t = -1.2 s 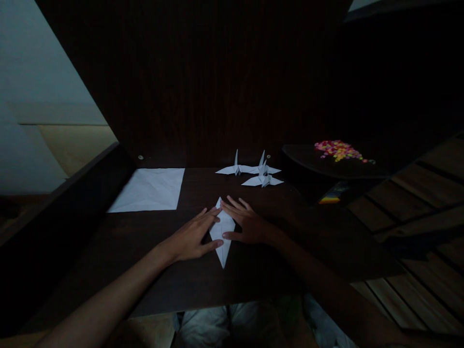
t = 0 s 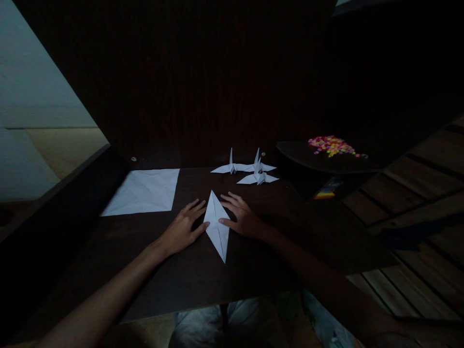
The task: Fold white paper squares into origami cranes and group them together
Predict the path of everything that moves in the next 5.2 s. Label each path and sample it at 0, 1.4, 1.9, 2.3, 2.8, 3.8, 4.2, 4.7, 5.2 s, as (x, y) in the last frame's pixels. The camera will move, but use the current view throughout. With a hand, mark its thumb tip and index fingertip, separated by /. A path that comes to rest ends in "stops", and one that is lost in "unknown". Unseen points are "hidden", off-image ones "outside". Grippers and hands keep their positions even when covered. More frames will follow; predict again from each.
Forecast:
partly folded white origami paper: (218, 225) (214, 216) (217, 229) (215, 247) (214, 259) (211, 261) (214, 237) (214, 219) (212, 221)
left hand: (209, 225)/(210, 209) (207, 214)/(199, 197) (214, 224)/(213, 213) (219, 236)/(218, 234) (219, 250)/(216, 246) (218, 256)/(213, 251) (216, 231)/(216, 224) (211, 215)/(202, 196) (210, 215)/(208, 208)
right hand: (221, 222)/(218, 205) (224, 212)/(227, 196) (219, 215)/(223, 218) (217, 216)/(225, 225) (221, 212)/(229, 227) (217, 216)/(232, 226) (224, 204)/(227, 220) (218, 212)/(227, 222) (221, 214)/(222, 211)

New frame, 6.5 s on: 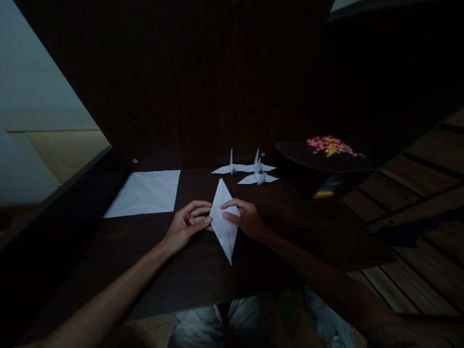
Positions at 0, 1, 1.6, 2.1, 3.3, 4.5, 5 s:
partly folded white origami paper: (225, 219) (223, 233) (222, 215) (219, 214) (218, 214) (208, 206) (217, 218)
left hand: (212, 220)/(211, 207) (223, 233)/(217, 221) (213, 216)/(210, 207) (209, 213)/(209, 203) (210, 216)/(210, 215) (205, 208)/(200, 204) (212, 214)/(206, 210)
right hand: (223, 215)/(221, 210) (224, 214)/(235, 195) (232, 204)/(236, 192) (231, 206)/(233, 196) (225, 210)/(223, 211) (222, 213)/(230, 193) (221, 212)/(225, 211)

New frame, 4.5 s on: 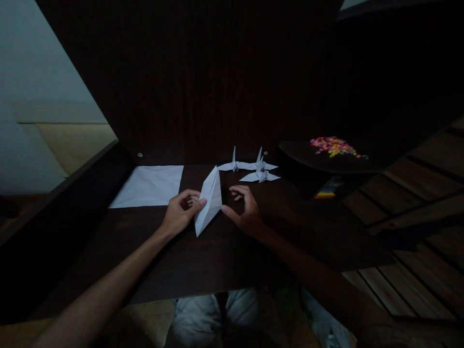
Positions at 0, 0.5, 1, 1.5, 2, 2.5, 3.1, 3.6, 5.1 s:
partly folded white origami paper: (210, 201) (218, 213) (222, 214) (222, 214) (220, 215) (219, 220) (218, 214) (219, 220) (213, 212)
left hand: (207, 202)/(202, 199) (213, 208)/(208, 204) (216, 212)/(210, 208) (215, 212)/(212, 207) (214, 213)/(208, 201) (217, 215)/(217, 212) (216, 215)/(216, 208) (220, 220)/(223, 215) (213, 213)/(209, 208)
right hand: (223, 209)/(232, 189) (222, 207)/(226, 206) (219, 214)/(224, 213) (221, 212)/(221, 211) (217, 215)/(218, 212) (216, 223)/(222, 218) (221, 212)/(227, 195) (222, 205)/(226, 207) (222, 212)/(223, 204)

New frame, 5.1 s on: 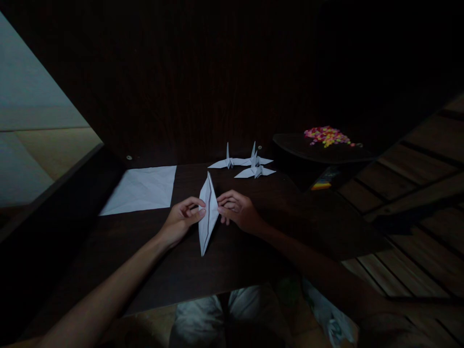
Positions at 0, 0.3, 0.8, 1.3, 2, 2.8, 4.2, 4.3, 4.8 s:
partly folded white origami paper: (208, 212) (210, 216) (211, 212) (209, 209) (217, 214) (218, 221) (213, 197) (212, 197) (214, 200)
left hand: (208, 213)/(204, 208) (211, 214)/(207, 209) (214, 217)/(211, 207) (209, 207)/(210, 204) (215, 217)/(217, 210) (217, 219)/(219, 219) (205, 210)/(208, 198) (206, 211)/(209, 198) (211, 217)/(217, 204)
right hand: (218, 211)/(219, 203) (216, 213)/(219, 202) (215, 214)/(222, 197) (218, 212)/(223, 191) (220, 207)/(221, 198) (220, 207)/(223, 204) (225, 200)/(235, 192) (222, 204)/(227, 197) (220, 206)/(219, 205)

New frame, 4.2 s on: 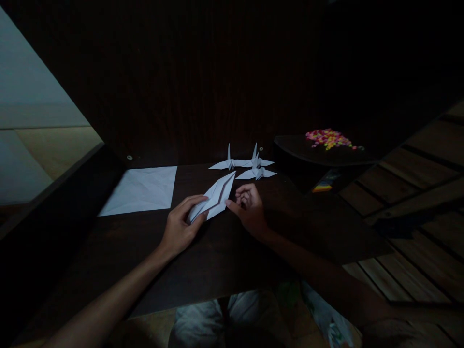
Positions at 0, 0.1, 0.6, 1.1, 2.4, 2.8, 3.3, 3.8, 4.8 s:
partly folded white origami paper: (214, 198) (213, 198) (215, 202) (219, 202) (221, 203) (224, 211) (224, 222) (223, 206) (218, 209)
left hand: (206, 212)/(209, 199) (207, 212)/(210, 199) (212, 218)/(218, 206) (211, 220)/(220, 208) (208, 213)/(214, 207) (213, 217)/(210, 208) (219, 225)/(218, 218) (217, 220)/(215, 223) (216, 220)/(216, 211)
right hand: (227, 202)/(236, 193) (223, 206)/(228, 199) (221, 208)/(220, 207) (219, 206)/(221, 213) (221, 211)/(224, 194) (220, 212)/(221, 209) (223, 208)/(225, 205) (223, 210)/(225, 192) (217, 216)/(219, 206)

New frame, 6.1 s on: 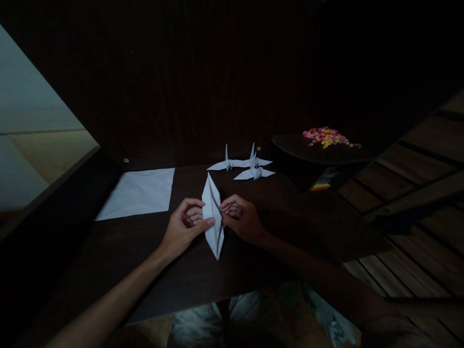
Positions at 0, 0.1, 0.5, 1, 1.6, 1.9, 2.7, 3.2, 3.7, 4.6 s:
left hand: (214, 222)/(204, 207) (213, 220)/(203, 207) (215, 221)/(204, 207) (210, 216)/(200, 207) (213, 220)/(207, 199) (213, 221)/(204, 194) (213, 219)/(206, 197) (211, 215)/(200, 195) (209, 212)/(200, 196) (213, 218)/(200, 206)
right hand: (218, 216)/(221, 210) (218, 216)/(220, 211) (216, 217)/(219, 216) (217, 218)/(216, 201) (218, 219)/(215, 193) (218, 220)/(215, 192) (217, 222)/(215, 194) (217, 217)/(213, 198) (217, 215)/(218, 194) (217, 214)/(221, 206)

